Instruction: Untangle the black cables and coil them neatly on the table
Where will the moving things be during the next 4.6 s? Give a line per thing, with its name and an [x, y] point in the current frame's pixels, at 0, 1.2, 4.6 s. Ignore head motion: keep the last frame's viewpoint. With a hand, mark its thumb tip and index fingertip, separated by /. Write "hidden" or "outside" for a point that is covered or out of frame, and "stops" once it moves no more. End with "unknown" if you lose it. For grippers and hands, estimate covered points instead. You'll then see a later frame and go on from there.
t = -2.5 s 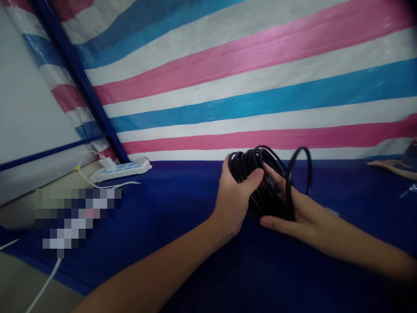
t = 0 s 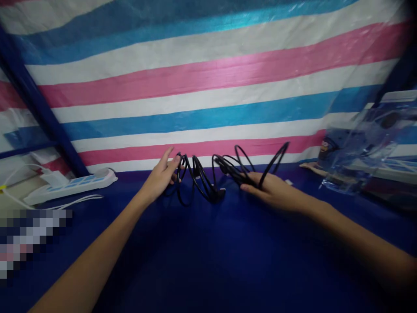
tangled bundle of black cables: [215, 176] [197, 168] [145, 159]
black cable with white-capped plugs: hidden [267, 164] [258, 173]
left hand: [180, 157]/[174, 146] [200, 167]/[182, 147] [201, 236]/[201, 256]
right hand: [243, 186]/[238, 182] [248, 169]/[242, 175] [334, 175]/[321, 162]

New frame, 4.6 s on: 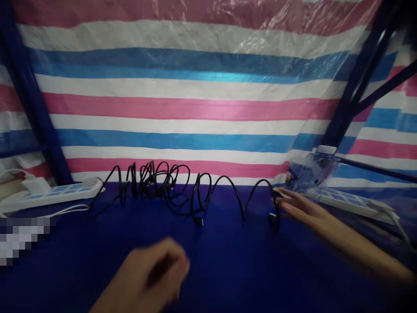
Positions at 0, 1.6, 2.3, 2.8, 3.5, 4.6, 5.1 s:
tangled bundle of black cables: [150, 182] [138, 184] stops
black cable with white-capped plugs: [235, 197] [268, 181] [213, 199] [200, 199] [214, 218] [261, 209] [232, 221]
left hand: [188, 245]/[186, 262] [169, 180]/[167, 179] [226, 198]/[227, 203] [200, 182]/[191, 206] [235, 246]/[211, 249] [168, 190]/[169, 188] [197, 197]/[190, 189]
right hand: [281, 204]/[276, 193] [272, 176]/[264, 182] [206, 236]/[213, 238] [207, 218]/[214, 241] [225, 217]/[215, 192] [263, 194]/[258, 192] [226, 212]/[224, 206]

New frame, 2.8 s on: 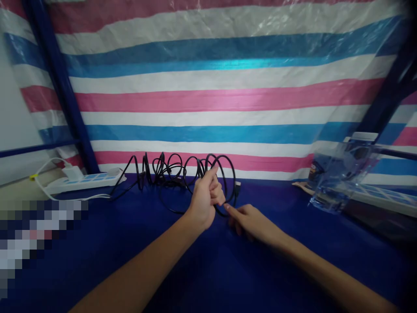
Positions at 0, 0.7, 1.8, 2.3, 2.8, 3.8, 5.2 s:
black cable with white-capped plugs: [216, 184] [232, 202] [281, 199] [250, 208] [250, 209] [256, 202] [240, 210]
left hand: [217, 166]/[208, 189] [256, 227]/[230, 228] [183, 179]/[184, 178] [213, 185]/[204, 179] [242, 190]/[255, 189] [260, 197]/[271, 218] [246, 206]/[229, 209]
right hand: [224, 204]/[231, 227] [243, 203]/[232, 178] [284, 183]/[278, 182] [244, 198]/[241, 194] [257, 191]/[254, 191] [246, 191]/[239, 192] [250, 211]/[243, 205]

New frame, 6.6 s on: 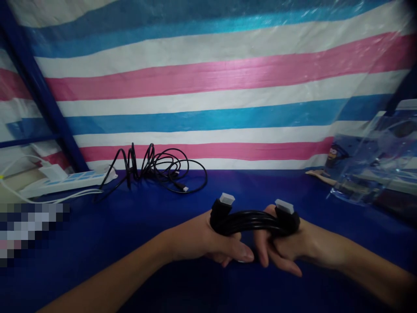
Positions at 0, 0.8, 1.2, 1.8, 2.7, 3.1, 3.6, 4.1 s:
black cable with white-capped plugs: [253, 223] [257, 227] [257, 229] [259, 230] [258, 231] [259, 232] stops
left hand: [262, 259]/[228, 261] [258, 271]/[258, 272] [251, 271]/[247, 268] [271, 271]/[261, 262] [258, 271]/[255, 253] [260, 264]/[250, 256] [263, 268]/[258, 259] [265, 265]/[265, 260]
right hand: [284, 259]/[264, 269] [283, 264]/[267, 273] [279, 263]/[265, 275] [269, 262]/[269, 273] [260, 262]/[270, 267] [258, 262]/[267, 271] [260, 264]/[270, 272] [266, 266]/[270, 273]

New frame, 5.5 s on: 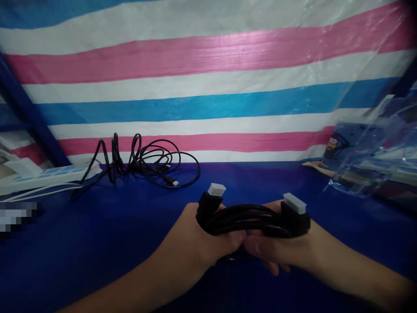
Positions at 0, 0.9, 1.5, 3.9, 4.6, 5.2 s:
black cable with white-capped plugs: [250, 223] [237, 201] [234, 202] [243, 210] stops
black cable with plugs: hidden hidden hidden [159, 165] [199, 171] [232, 218]
left hand: [247, 231]/[234, 243] [231, 186]/[225, 172] [218, 188]/[214, 181] [152, 163]/[145, 149] [141, 147]/[162, 187] [157, 164]/[160, 146]
right hand: [243, 253]/[250, 253] [247, 187]/[244, 177] [256, 187]/[247, 169] unknown

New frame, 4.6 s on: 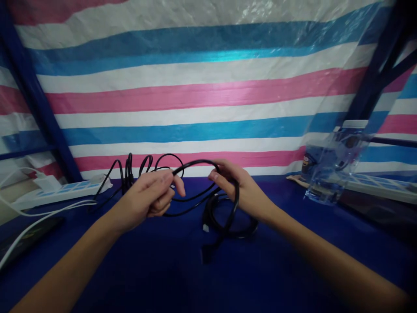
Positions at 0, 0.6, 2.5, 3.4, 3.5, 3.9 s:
black cable with plugs: [202, 187] [223, 217] [277, 201] [236, 204] [234, 220] [259, 246]
left hand: [174, 176]/[183, 196] [170, 181]/[170, 166] [207, 140]/[205, 142] [259, 184]/[245, 181] [255, 213]/[244, 208] [248, 253]/[239, 243]
right hand: [212, 174]/[206, 164] [221, 189]/[216, 174] [256, 155]/[249, 168] [245, 178]/[230, 172] [247, 204]/[237, 204] [254, 249]/[266, 260]

